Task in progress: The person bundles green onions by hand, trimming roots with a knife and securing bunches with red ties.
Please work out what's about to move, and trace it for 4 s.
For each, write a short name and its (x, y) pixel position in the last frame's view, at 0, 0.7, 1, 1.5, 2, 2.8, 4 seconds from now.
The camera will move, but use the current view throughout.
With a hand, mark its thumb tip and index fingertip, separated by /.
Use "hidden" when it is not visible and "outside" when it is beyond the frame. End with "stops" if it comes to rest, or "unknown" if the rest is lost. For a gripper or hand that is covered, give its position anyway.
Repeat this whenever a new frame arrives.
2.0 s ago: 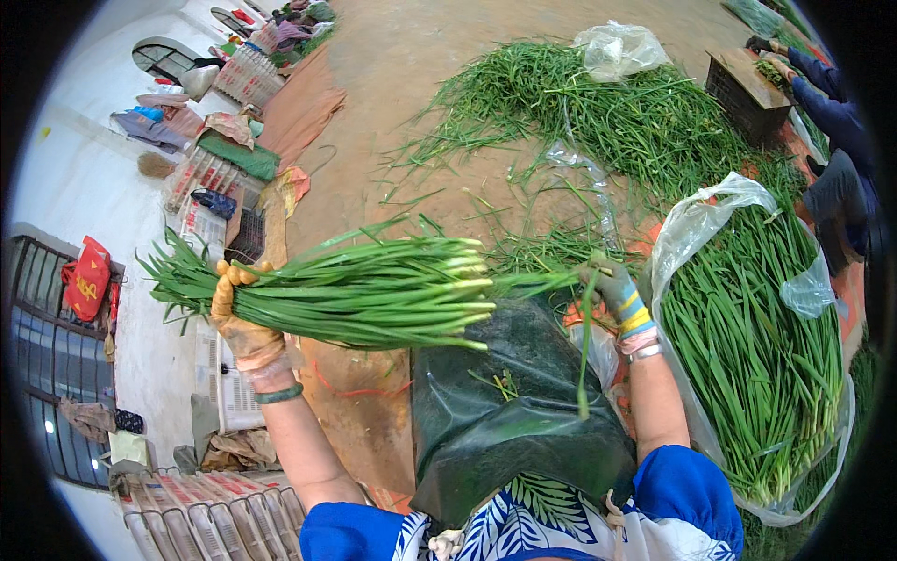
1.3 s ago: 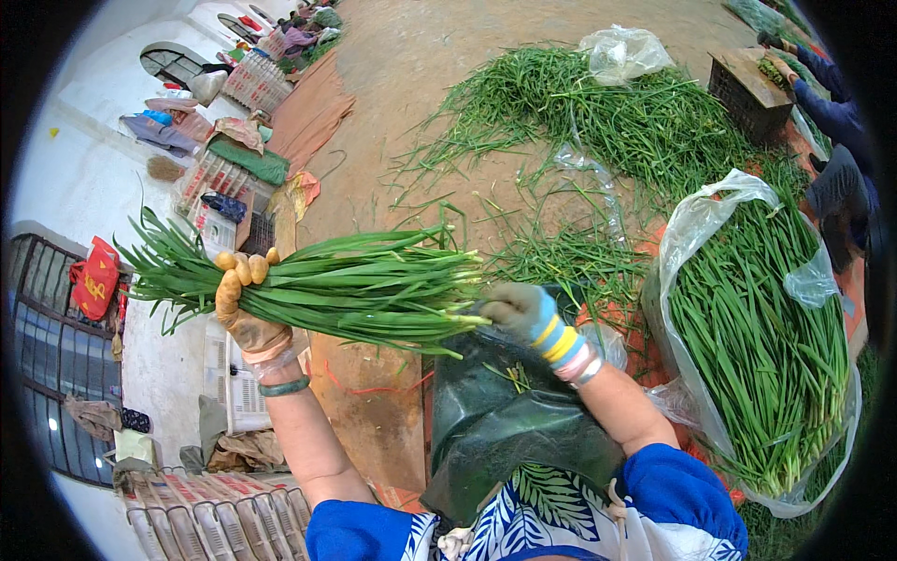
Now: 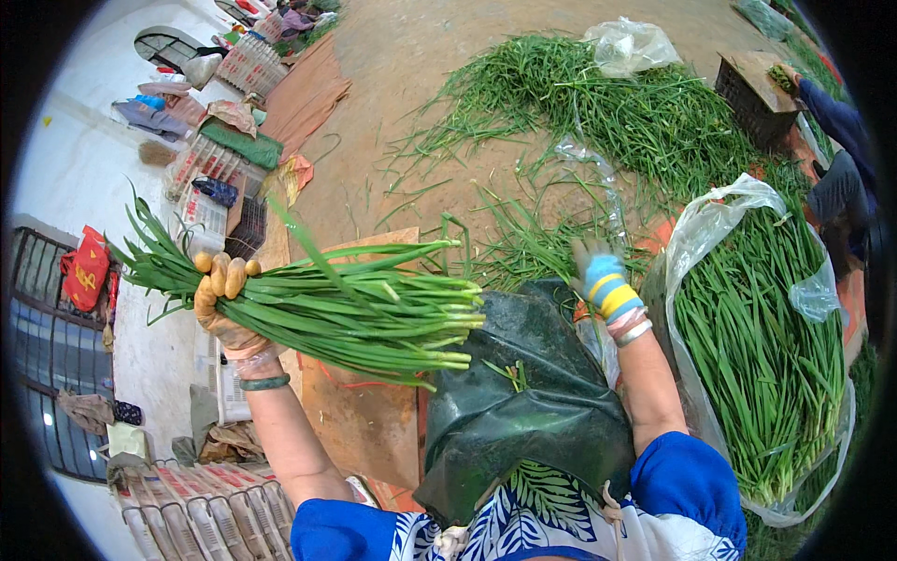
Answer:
bunch of green onions: (308, 304) (299, 318) (291, 319) (300, 303) (294, 278) (300, 267) (322, 174)
left hand: (208, 285)/(202, 260) (190, 295)/(185, 287) (172, 299)/(169, 284) (210, 266)/(208, 236) (200, 236)/(207, 196) (194, 233)/(197, 199) (190, 130)/(202, 112)
right hand: (564, 276)/(569, 245) (461, 306)/(449, 295) (519, 290)/(514, 294) (423, 309)/(422, 277) (414, 270)/(406, 244) (470, 298)/(475, 281) (482, 237)/(474, 224)

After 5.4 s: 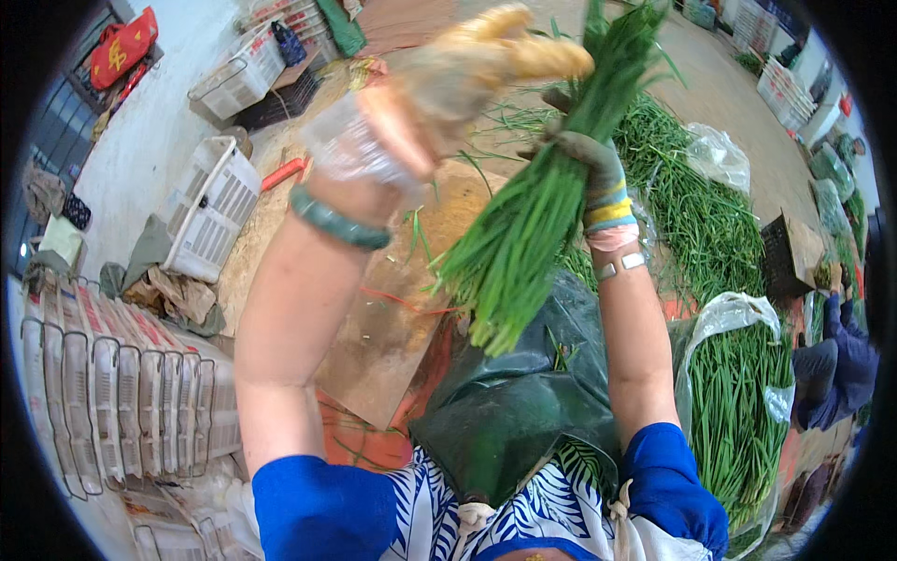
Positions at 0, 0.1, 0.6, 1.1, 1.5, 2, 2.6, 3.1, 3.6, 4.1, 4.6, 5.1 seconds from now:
bunch of green onions: (554, 189) (536, 204) (476, 223) (431, 252) (429, 252) (431, 252) stops
left hand: (541, 54)/(562, 30) (345, 112)/(384, 75) (418, 316)/(457, 300) (412, 311)/(448, 296) (415, 309)/(450, 297) (409, 302)/(455, 288) (403, 311)/(445, 299) (403, 310)/(448, 300) (439, 322)/(460, 312) (459, 332)/(465, 313) (441, 319)/(459, 304) (450, 325)/(466, 314)
right hand: (568, 140)/(548, 101) (562, 150)/(531, 115) (490, 165)/(452, 151) (464, 250)/(475, 223) (471, 323)/(454, 311) (593, 163)/(600, 136) (447, 337)/(426, 303) (445, 318)/(444, 308) (454, 314)/(449, 306) (435, 317)/(449, 305) (488, 258)/(483, 263) (449, 313)/(452, 317)

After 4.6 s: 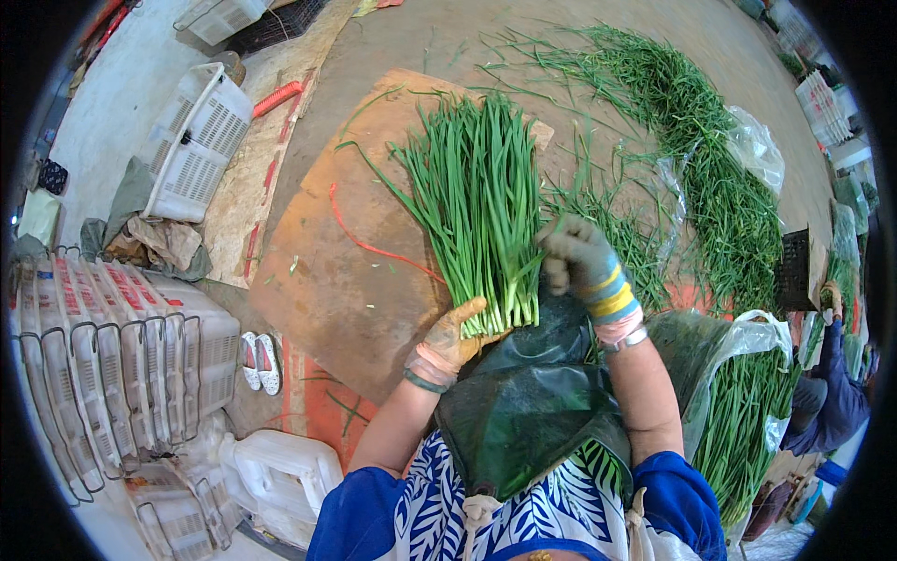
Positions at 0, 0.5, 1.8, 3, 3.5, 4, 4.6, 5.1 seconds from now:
bunch of green onions: (479, 213) (480, 209) (472, 207) (487, 209) (580, 107) (625, 179) (419, 238) (313, 338)
left hand: (482, 299)/(502, 277) (485, 297)/(504, 286) (488, 295)/(504, 283) (508, 318)/(518, 303) (519, 218)/(514, 178) (561, 257)/(566, 200) (480, 302)/(555, 295) (332, 343)/(326, 300)
right hand: (553, 238)/(546, 242) (503, 307)/(505, 311) (504, 270)/(519, 229) (498, 288)/(513, 293) (541, 245)/(530, 207) (610, 222)/(572, 200) (494, 347)/(446, 322) (414, 271)/(393, 270)

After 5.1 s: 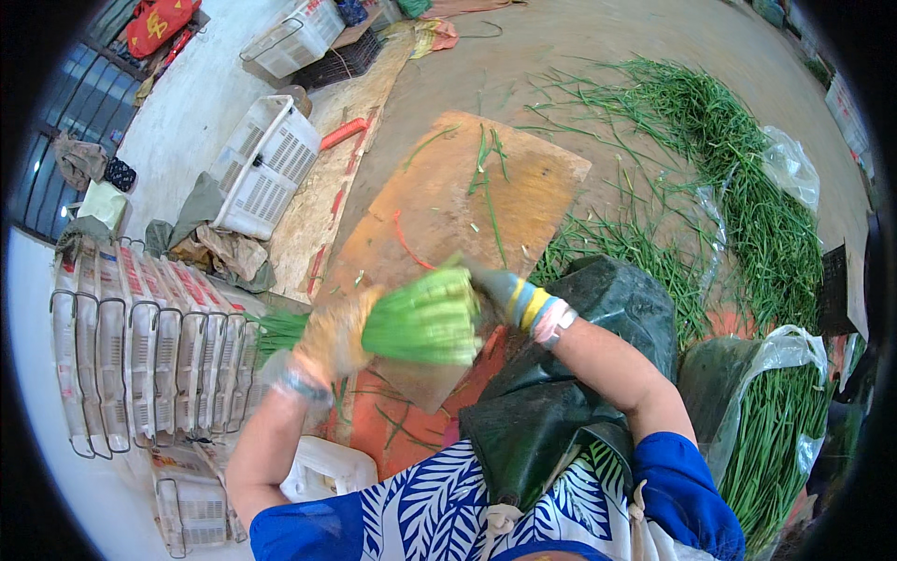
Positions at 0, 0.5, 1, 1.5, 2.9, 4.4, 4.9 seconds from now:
bunch of green onions: (371, 330) (425, 253) hidden hidden hidden (430, 274) (430, 274)
bunch of green onions: hidden hidden hidden hidden (789, 458) (515, 83) (512, 50)
left hand: (387, 336)/(385, 298) (448, 272)/(443, 229) (546, 242)/(550, 196) (755, 476)/(768, 466) (765, 469)/(757, 488) (552, 99)/(544, 73) outside
right hand: (464, 283)/(446, 284) (689, 283)/(670, 272) (725, 444)/(749, 428) (744, 524)/(787, 512) (771, 535)/(781, 525) (505, 165)/(511, 119) (596, 214)/(597, 209)

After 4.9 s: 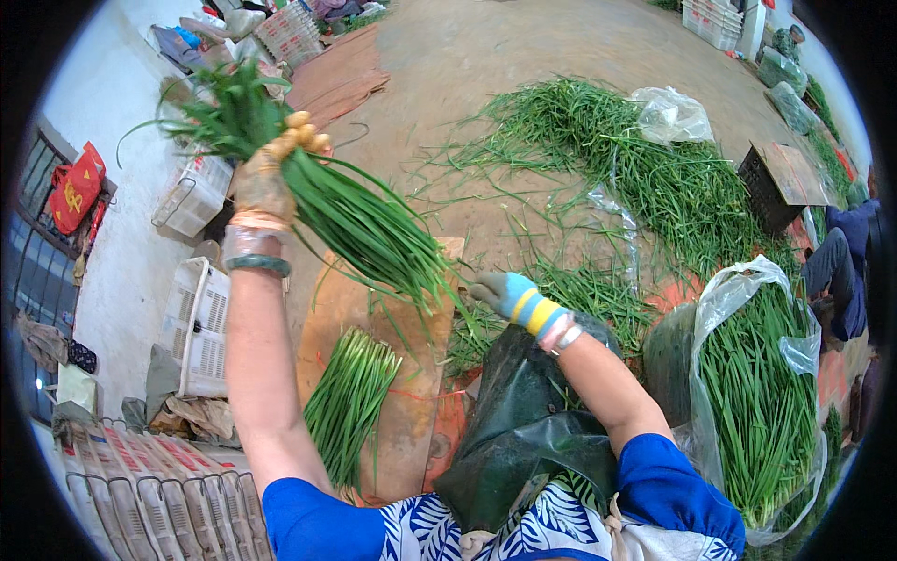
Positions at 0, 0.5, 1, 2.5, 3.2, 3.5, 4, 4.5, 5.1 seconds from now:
bunch of green onions: (329, 201) (341, 168) (340, 164) (440, 183) (418, 207) (428, 201) (422, 194) (441, 203) (446, 235)
left hand: (294, 132)/(301, 117) (245, 60)/(271, 45) (236, 25)/(263, 7) (353, 134)/(360, 131) (318, 169)/(328, 165) (339, 162)/(344, 157) (311, 162)/(322, 153) (342, 159)/(345, 151) (339, 189)/(345, 181)
right hand: (476, 290)/(479, 283) (515, 260)/(517, 194) (558, 295)/(566, 257) (577, 264)/(593, 239) (603, 293)/(610, 266) (583, 280)/(583, 263) (589, 268)/(576, 245) (595, 287)/(588, 277) (557, 331)/(569, 293)

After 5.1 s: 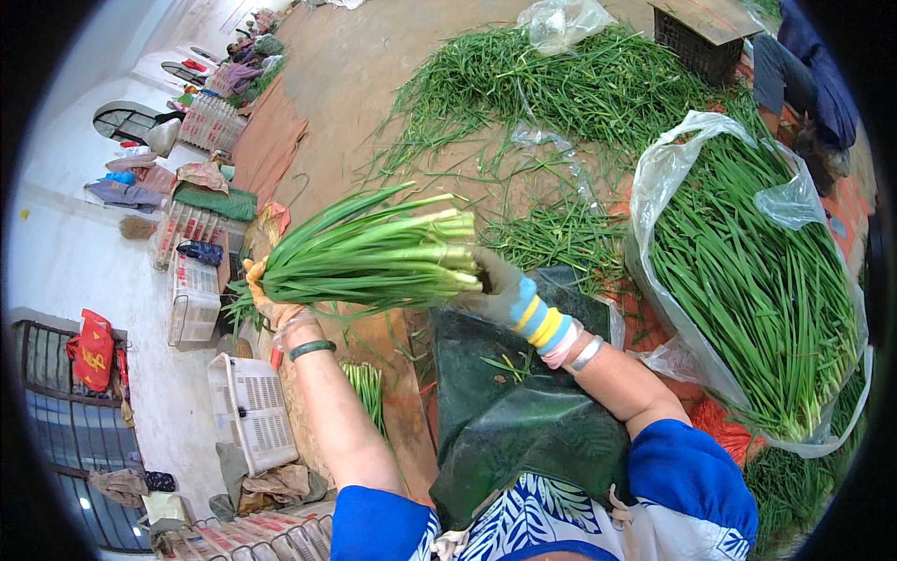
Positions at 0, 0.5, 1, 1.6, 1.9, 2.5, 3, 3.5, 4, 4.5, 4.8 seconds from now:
bunch of green onions: (350, 261) (350, 294) (344, 289) (322, 285) (303, 277) (324, 287) (290, 287) (287, 321) (262, 341) (259, 295) (356, 270)
left hand: (252, 273)/(252, 265) (242, 281)/(238, 271) (241, 257)/(235, 244) (202, 258)/(201, 257) (187, 261)/(185, 250) (217, 252)/(219, 257) (175, 272)/(178, 281) (163, 292)/(163, 311) (129, 319)/(131, 326) (239, 254)/(263, 246) (265, 290)/(259, 234)
right hand: (451, 308)/(451, 266) (489, 330)/(475, 329) (449, 316)/(433, 301) (524, 304)/(509, 310) (480, 299)/(469, 255) (503, 305)/(480, 287) (434, 318)/(443, 244) (484, 263)/(473, 244) (489, 234)/(475, 235) (343, 361)/(294, 266) (346, 293)/(330, 271)

